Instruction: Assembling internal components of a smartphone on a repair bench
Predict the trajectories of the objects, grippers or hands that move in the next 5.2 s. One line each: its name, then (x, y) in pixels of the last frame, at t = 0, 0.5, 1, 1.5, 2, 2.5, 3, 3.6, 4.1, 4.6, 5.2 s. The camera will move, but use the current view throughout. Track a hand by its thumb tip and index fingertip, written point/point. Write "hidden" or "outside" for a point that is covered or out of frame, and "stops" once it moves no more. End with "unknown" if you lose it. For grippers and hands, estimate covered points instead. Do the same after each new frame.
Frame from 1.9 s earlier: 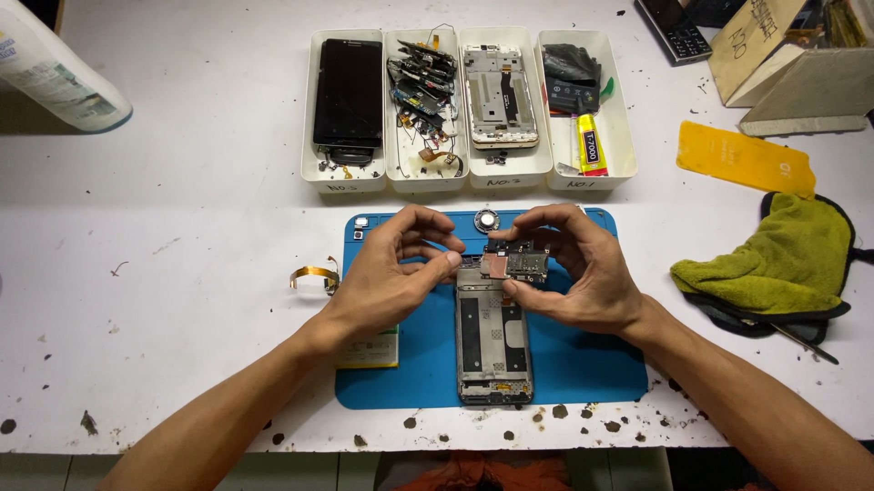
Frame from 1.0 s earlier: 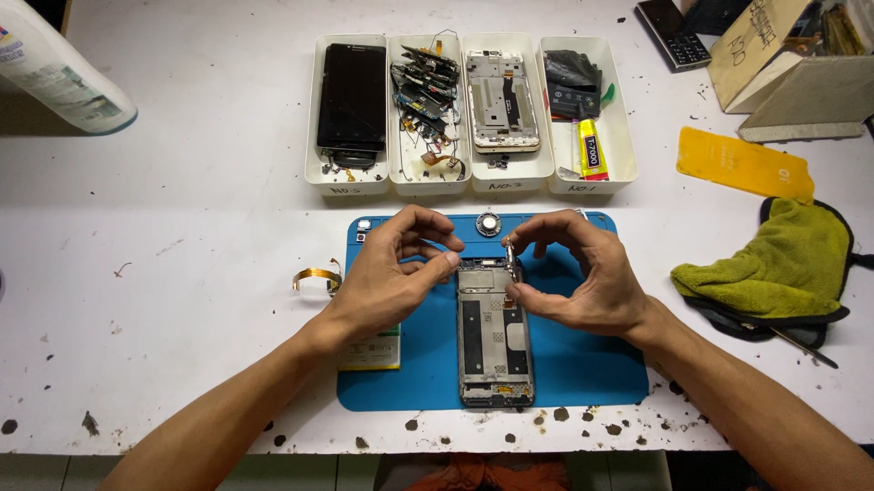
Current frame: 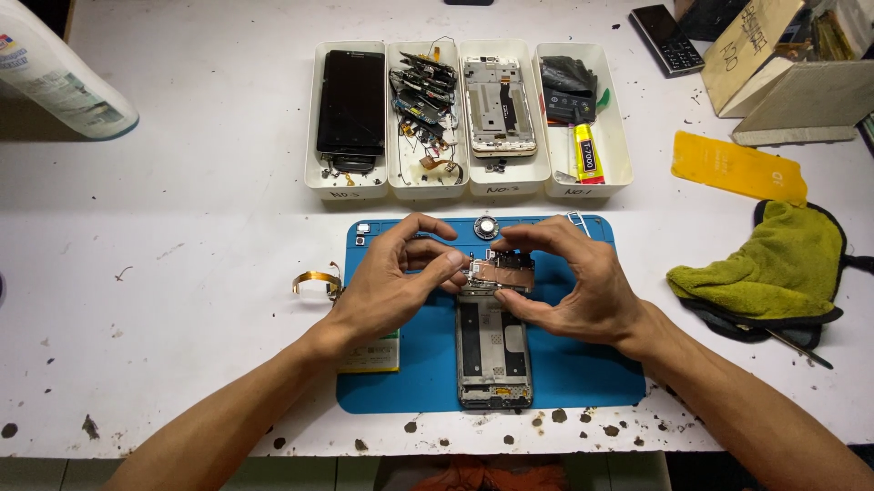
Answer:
phone motherboard with copper foil: (500, 271) (495, 278) (487, 270) (487, 273) (487, 261) (488, 269) (485, 271) (490, 259) (486, 254) (491, 268) (491, 264)
left hand: (459, 258)/(459, 237) (464, 275)/(460, 242) (456, 267)/(451, 234) (458, 272)/(453, 237) (451, 261)/(445, 228) (454, 264)/(450, 231) (451, 258)/(452, 234) (449, 255)/(448, 227) (450, 248)/(459, 240) (458, 264)/(462, 246) (454, 275)/(463, 241)
right hand: (499, 290)/(502, 229) (492, 297)/(488, 232) (516, 264)/(503, 220) (511, 273)/(501, 218) (516, 268)/(515, 220) (509, 284)/(504, 244) (508, 283)/(504, 246) (515, 272)/(508, 236) (521, 261)/(506, 253) (516, 283)/(512, 247) (518, 279)/(511, 242)

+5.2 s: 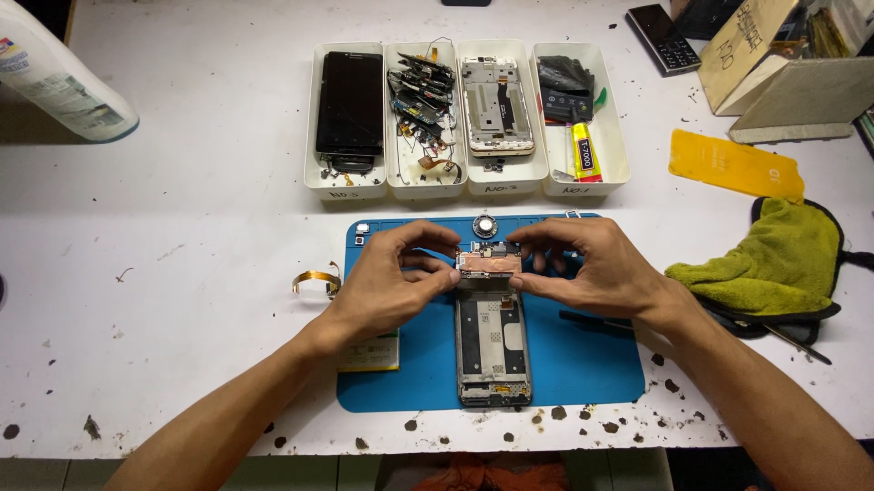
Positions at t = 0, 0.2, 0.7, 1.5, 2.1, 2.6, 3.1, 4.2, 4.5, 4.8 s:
left hand: (452, 274)/(461, 240) (453, 273)/(464, 242) (452, 267)/(465, 248) (448, 265)/(462, 255) (448, 265)/(463, 257) (448, 267)/(464, 261) stops
right hand: (516, 277)/(509, 240) (517, 280)/(509, 237) (517, 260)/(505, 243) stops

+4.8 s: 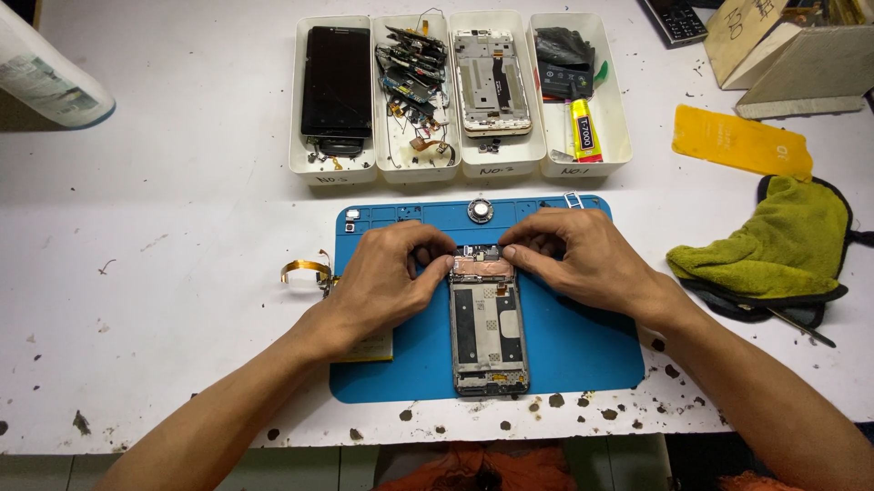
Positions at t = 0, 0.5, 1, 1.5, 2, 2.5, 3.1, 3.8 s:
left hand: (445, 256)/(457, 250) (445, 257)/(456, 249) (445, 257)/(455, 246) (451, 262)/(456, 248) (453, 264)/(457, 252) (456, 267)/(469, 266) (462, 269)/(470, 264) (468, 281)/(478, 271)
right hand: (508, 244)/(500, 240) (507, 242)/(499, 238) (506, 242)/(498, 235) (509, 247)/(501, 239) (507, 248)/(502, 238) (508, 247)/(499, 236) (505, 251)/(498, 234) (520, 268)/(502, 273)

